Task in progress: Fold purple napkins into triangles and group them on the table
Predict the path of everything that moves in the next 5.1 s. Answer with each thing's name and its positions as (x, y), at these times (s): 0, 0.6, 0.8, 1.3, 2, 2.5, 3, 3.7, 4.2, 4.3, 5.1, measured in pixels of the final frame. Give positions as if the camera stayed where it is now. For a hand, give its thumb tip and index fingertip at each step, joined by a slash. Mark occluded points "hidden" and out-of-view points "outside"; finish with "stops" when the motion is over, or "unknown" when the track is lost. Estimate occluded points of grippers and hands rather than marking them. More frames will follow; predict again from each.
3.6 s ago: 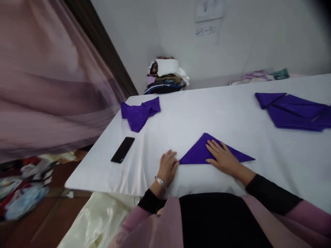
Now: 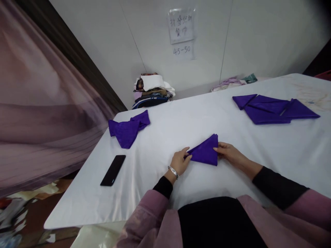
left hand: (191, 156)/(190, 148) (190, 155)/(191, 148) (190, 155)/(191, 148) (187, 154)/(186, 148) (187, 153)/(187, 148) (187, 152)/(187, 147) (186, 152)/(186, 147) (185, 153)/(184, 147) (180, 154)/(183, 146) (186, 150)/(188, 143) (207, 153)/(202, 142)
right hand: (213, 148)/(211, 147) (211, 142)/(214, 146) (210, 140)/(213, 144) (214, 141)/(215, 138) (212, 137)/(213, 135) (212, 135)/(212, 135) (212, 136)/(210, 131) (212, 135)/(209, 131) (212, 135)/(209, 131) (212, 135)/(209, 131) (208, 131)/(212, 134)

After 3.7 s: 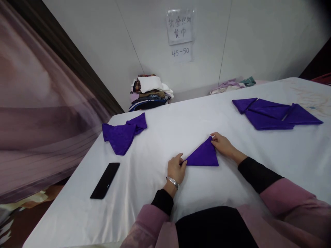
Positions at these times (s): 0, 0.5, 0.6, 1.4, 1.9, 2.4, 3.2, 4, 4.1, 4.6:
left hand: (184, 161)/(183, 155) (179, 162)/(182, 154) (185, 158)/(187, 150) (208, 161)/(202, 149) (207, 161)/(203, 149) (207, 161)/(203, 149) (207, 161)/(203, 148) (207, 161)/(207, 150) (207, 161)/(207, 151) (191, 176)/(183, 162)
right hand: (212, 141)/(210, 136) (212, 141)/(209, 136) (212, 141)/(209, 136) (208, 137)/(212, 140) (208, 137)/(211, 141) (209, 138)/(210, 141) (210, 138)/(211, 139) (198, 153)/(196, 142) stops

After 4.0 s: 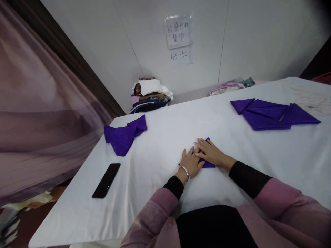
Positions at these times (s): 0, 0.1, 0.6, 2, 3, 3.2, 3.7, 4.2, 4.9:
left hand: (205, 162)/(205, 151) (205, 161)/(204, 151) (189, 176)/(181, 162) (205, 160)/(198, 148) (214, 158)/(207, 145) (216, 160)/(209, 147) (213, 159)/(206, 146) (212, 158)/(207, 146) (210, 162)/(202, 149)
right hand: (196, 154)/(194, 143) (198, 152)/(196, 142) (199, 154)/(197, 143) (211, 135)/(212, 137) (206, 139)/(209, 143) (205, 140)/(208, 143) (206, 138)/(207, 140) (205, 136)/(205, 134) (195, 147)/(192, 138)

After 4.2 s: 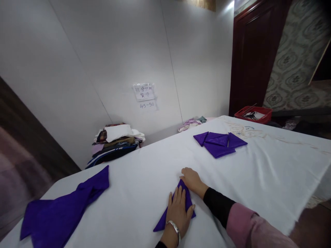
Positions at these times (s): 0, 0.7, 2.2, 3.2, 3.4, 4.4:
purple napkin: (179, 205) (178, 212) (183, 210) (181, 211) (176, 205) (169, 202)
left hand: (193, 205)/(185, 189) (192, 211)/(181, 195) (158, 234)/(158, 221) (177, 218)/(180, 206) (169, 213)/(173, 201) (173, 207)/(167, 194)
right hand: (180, 178)/(180, 175) (172, 196)/(168, 184) (177, 202)/(173, 190) (175, 201)/(172, 190) (177, 195)/(171, 187) (180, 198)/(180, 192)

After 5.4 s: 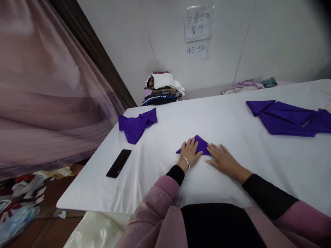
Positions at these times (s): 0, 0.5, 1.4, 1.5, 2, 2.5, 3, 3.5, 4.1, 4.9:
right hand: (209, 161)/(206, 148) (219, 150)/(218, 150) (215, 150)/(213, 148) (204, 153)/(201, 143) (195, 154)/(194, 141) (199, 157)/(198, 143) (200, 157)/(199, 143) (200, 157)/(198, 143) (197, 157)/(197, 142) (206, 162)/(204, 143)

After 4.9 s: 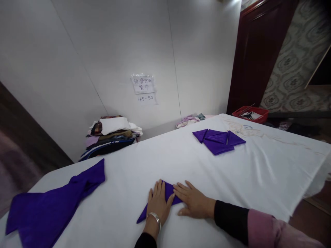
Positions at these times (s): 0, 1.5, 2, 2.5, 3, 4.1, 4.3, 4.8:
left hand: (172, 193)/(164, 182) (171, 193)/(163, 181) (170, 194)/(164, 182) (175, 194)/(167, 182) (173, 197)/(169, 182) (142, 228)/(146, 222) (143, 226)/(147, 218) (173, 202)/(164, 187)
right hand: (179, 217)/(172, 190) (193, 221)/(184, 193) (176, 225)/(169, 193) (189, 215)/(181, 191) (164, 202)/(161, 184) (166, 209)/(163, 189) (166, 209)/(163, 190) (167, 205)/(160, 191)

